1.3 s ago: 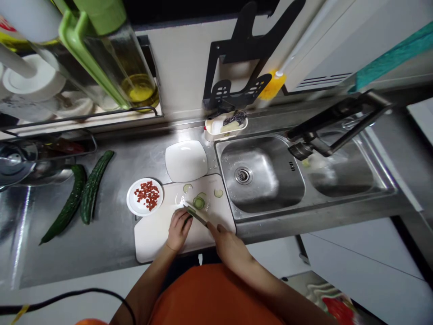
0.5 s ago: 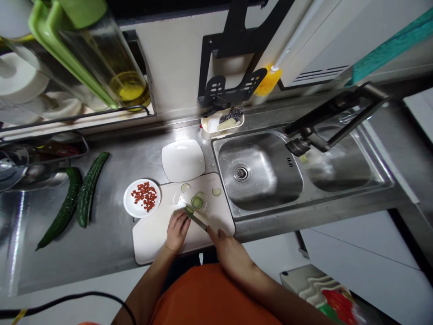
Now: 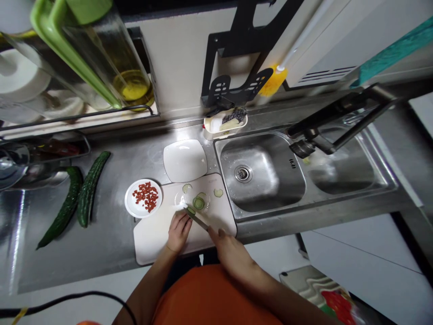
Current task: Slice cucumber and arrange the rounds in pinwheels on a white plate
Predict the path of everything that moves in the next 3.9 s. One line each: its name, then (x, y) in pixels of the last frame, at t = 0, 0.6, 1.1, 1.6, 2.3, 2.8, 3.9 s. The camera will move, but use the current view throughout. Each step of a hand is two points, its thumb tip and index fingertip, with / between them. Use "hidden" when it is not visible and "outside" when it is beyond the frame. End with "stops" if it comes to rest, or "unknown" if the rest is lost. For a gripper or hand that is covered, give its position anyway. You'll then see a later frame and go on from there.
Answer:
kitchen knife: (204, 225) (202, 223) (201, 222) (199, 219) (197, 215) (198, 212) (206, 227)
right hand: (223, 239)/(209, 231) (222, 237)/(208, 230) (219, 235)/(207, 229) (215, 231)/(204, 224) (210, 226)/(200, 219) (213, 227)/(203, 220) (225, 241)/(212, 235)

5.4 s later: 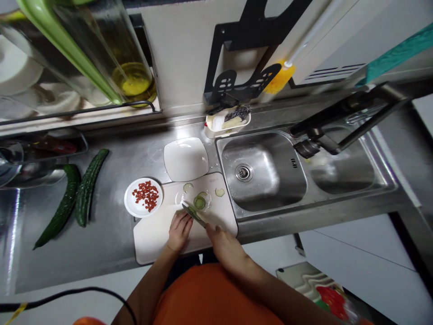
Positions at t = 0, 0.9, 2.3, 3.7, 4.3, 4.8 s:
kitchen knife: (202, 222) (197, 215) (208, 229) (203, 223) (200, 220) (198, 216)
right hand: (219, 235)/(207, 226) (211, 225)/(201, 219) (227, 243)/(214, 236) (220, 235)/(210, 231) (214, 231)/(206, 227) (211, 226)/(203, 222)

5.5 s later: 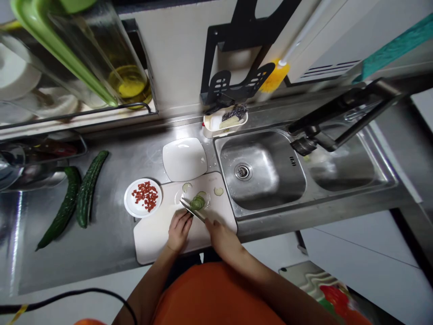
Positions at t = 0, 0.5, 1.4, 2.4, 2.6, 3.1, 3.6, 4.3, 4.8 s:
kitchen knife: (200, 216) (207, 228) (204, 226) (200, 221) (200, 220) (198, 217) (194, 215) (194, 216) (195, 219)
cut cucumber piece: (187, 213) (189, 213) (187, 213) hidden hidden hidden hidden (140, 228) (139, 228)
left hand: (189, 220)/(191, 214) (189, 220)/(191, 215) (189, 221)/(190, 216) (189, 221)/(191, 215) (189, 221)/(191, 215) (189, 221)/(191, 215) (190, 221)/(191, 214) (144, 230)/(135, 225) (146, 231)/(134, 224)
right hand: (217, 229)/(206, 223) (227, 242)/(214, 237) (222, 237)/(211, 234) (215, 232)/(206, 229) (214, 230)/(205, 227) (211, 227)/(203, 224) (208, 224)/(200, 219) (209, 226)/(200, 217) (211, 227)/(202, 218)

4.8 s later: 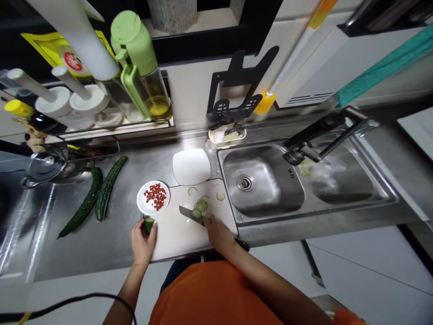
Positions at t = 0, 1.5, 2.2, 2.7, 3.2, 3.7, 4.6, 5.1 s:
kitchen knife: (199, 219) (215, 231) (216, 233) (211, 226) (201, 220) (201, 222) (209, 228) (211, 228)
round cucumber slice: hidden (196, 204) (198, 205) (185, 211) (184, 211) (184, 211) (185, 211) (178, 209)
left hand: (154, 226)/(144, 219) (195, 205)/(197, 201) (197, 208)/(198, 208) (181, 212)/(183, 212) (179, 212)/(181, 214) (179, 212)/(181, 212) (181, 210)/(181, 213) (173, 210)/(174, 212)
right hand: (213, 227)/(205, 220) (233, 243)/(223, 237) (233, 245)/(223, 239) (226, 240)/(219, 237) (212, 234)/(204, 226) (212, 235)/(204, 228) (228, 248)/(216, 242) (229, 247)/(217, 240)

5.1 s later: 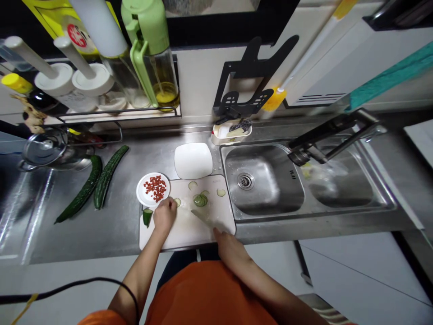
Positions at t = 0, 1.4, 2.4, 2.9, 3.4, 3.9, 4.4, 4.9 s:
round cucumber slice: hidden (201, 198) (192, 207) (190, 207) (189, 208) (189, 207) (189, 208) (177, 202)
left hand: (172, 203)/(173, 204) (197, 199)/(201, 197) (191, 208)/(192, 208) (184, 208)/(186, 212) (184, 208)/(185, 211) (184, 207)/(185, 211) (186, 206)/(187, 211) (173, 203)/(175, 205)
right hand: (227, 242)/(215, 234) (227, 240)/(215, 233) (236, 243)/(222, 234) (223, 237)/(213, 231) (218, 235)/(210, 230) (216, 234)/(208, 229) (229, 246)/(217, 239) (230, 247)/(218, 238)

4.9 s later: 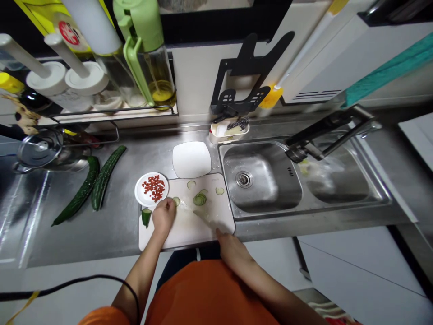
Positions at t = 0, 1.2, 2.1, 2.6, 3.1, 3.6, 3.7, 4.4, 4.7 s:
kitchen knife: (211, 224) (212, 224) (212, 223) (210, 220) (205, 216) (205, 217) (205, 217) (209, 222) (210, 222)
round cucumber slice: hidden (196, 199) (194, 202) (189, 206) (189, 206) (189, 205) (190, 205) (189, 206) (185, 202)
left hand: (171, 203)/(173, 204) (197, 202)/(197, 199) (189, 202)/(191, 203) (184, 205)/(186, 209) (184, 205)/(186, 208) (184, 206)/(186, 208) (184, 205)/(186, 208) (185, 205)/(187, 208) (180, 203)/(182, 205)
right hand: (230, 245)/(217, 236) (229, 242)/(218, 236) (230, 241)/(217, 233) (227, 241)/(216, 232) (218, 233)/(210, 227) (217, 234)/(209, 228) (218, 233)/(209, 228) (225, 241)/(214, 235) (227, 244)/(216, 236)

